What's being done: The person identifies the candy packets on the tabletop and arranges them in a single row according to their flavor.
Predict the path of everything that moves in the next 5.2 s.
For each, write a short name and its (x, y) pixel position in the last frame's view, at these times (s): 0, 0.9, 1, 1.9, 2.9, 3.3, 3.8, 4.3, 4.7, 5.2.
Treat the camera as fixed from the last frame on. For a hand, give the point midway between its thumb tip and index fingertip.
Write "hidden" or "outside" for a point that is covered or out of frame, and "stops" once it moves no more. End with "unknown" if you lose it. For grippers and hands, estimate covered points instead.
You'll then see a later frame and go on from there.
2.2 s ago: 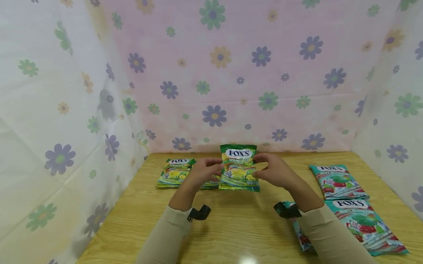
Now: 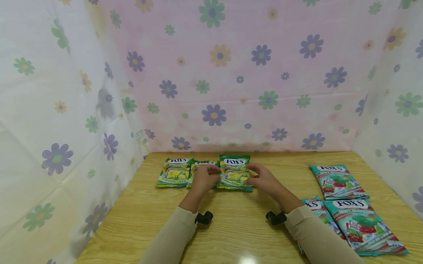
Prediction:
teal Fox's Mint Blossom candy packet: (321, 217) (321, 217) (321, 217) (321, 217) (321, 217) (321, 217) (321, 217) (316, 227) (312, 225) (304, 223)
left hand: (217, 174) (217, 177) (217, 177) (218, 176) (257, 191) (272, 203) (284, 218) (289, 223) (284, 220) (275, 216)
right hand: (240, 172) (241, 173) (241, 173) (241, 174) (275, 186) (299, 194) (319, 206) (318, 211) (312, 210) (308, 209)

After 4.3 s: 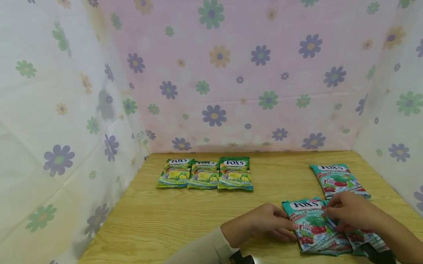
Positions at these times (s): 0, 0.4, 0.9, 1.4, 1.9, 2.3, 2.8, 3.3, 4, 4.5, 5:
teal Fox's Mint Blossom candy packet: (313, 226) (309, 224) (302, 222) (300, 222) (300, 219) (296, 210) (292, 196) (286, 185) (278, 172) (273, 170) (268, 172)
left hand: (290, 222) (285, 220) (275, 216) (277, 218) (277, 214) (274, 203) (269, 192) (265, 180) (259, 170) (256, 169) (252, 170)
right hand: (318, 210) (312, 210) (308, 209) (310, 213) (310, 211) (306, 203) (302, 189) (296, 177) (286, 166) (282, 166) (279, 170)

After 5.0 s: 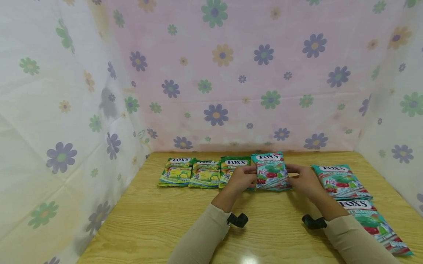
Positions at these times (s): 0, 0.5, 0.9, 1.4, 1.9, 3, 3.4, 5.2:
left hand: (254, 170) (253, 172) (253, 173) (253, 175) (254, 176) (255, 176) (260, 174) (315, 177)
right hand: (281, 170) (279, 173) (278, 176) (278, 177) (277, 178) (280, 175) (285, 170) (357, 165)

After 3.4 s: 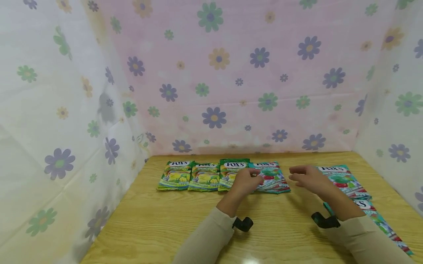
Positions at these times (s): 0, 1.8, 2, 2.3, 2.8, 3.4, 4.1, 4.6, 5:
teal Fox's Mint Blossom candy packet: (343, 181) (343, 181) (343, 181) (339, 182) (336, 183) (333, 181) (323, 176) (313, 174) (307, 175)
left hand: (259, 175) (314, 177) (315, 179) (314, 181) (310, 180) (310, 180) (302, 178) (292, 178) (286, 177)
right hand: (284, 172) (355, 164) unknown

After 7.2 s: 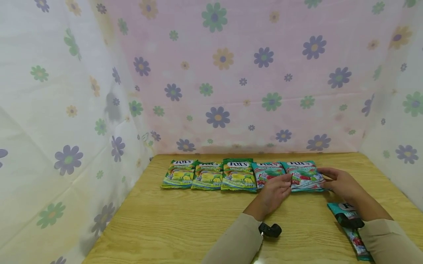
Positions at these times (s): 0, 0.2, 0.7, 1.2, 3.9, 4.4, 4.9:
teal Fox's Mint Blossom candy packet: (352, 232) (352, 232) (352, 232) (352, 232) (372, 221) (368, 205) (358, 189)
left hand: (285, 178) (285, 177) (289, 176) (308, 187) (352, 225) (346, 208) (337, 192)
right hand: (313, 176) (314, 177) (315, 176) (327, 177) unknown

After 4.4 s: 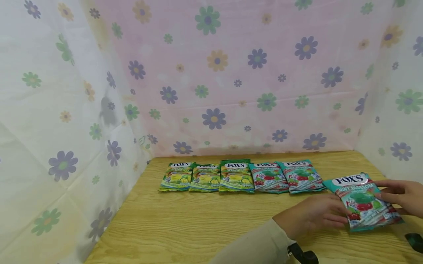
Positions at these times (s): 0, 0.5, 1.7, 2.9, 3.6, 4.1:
teal Fox's Mint Blossom candy packet: (362, 202) (353, 187) (336, 167) (333, 174) stops
left hand: (342, 206) (333, 191) (324, 175) (320, 174) (318, 174) (324, 175)

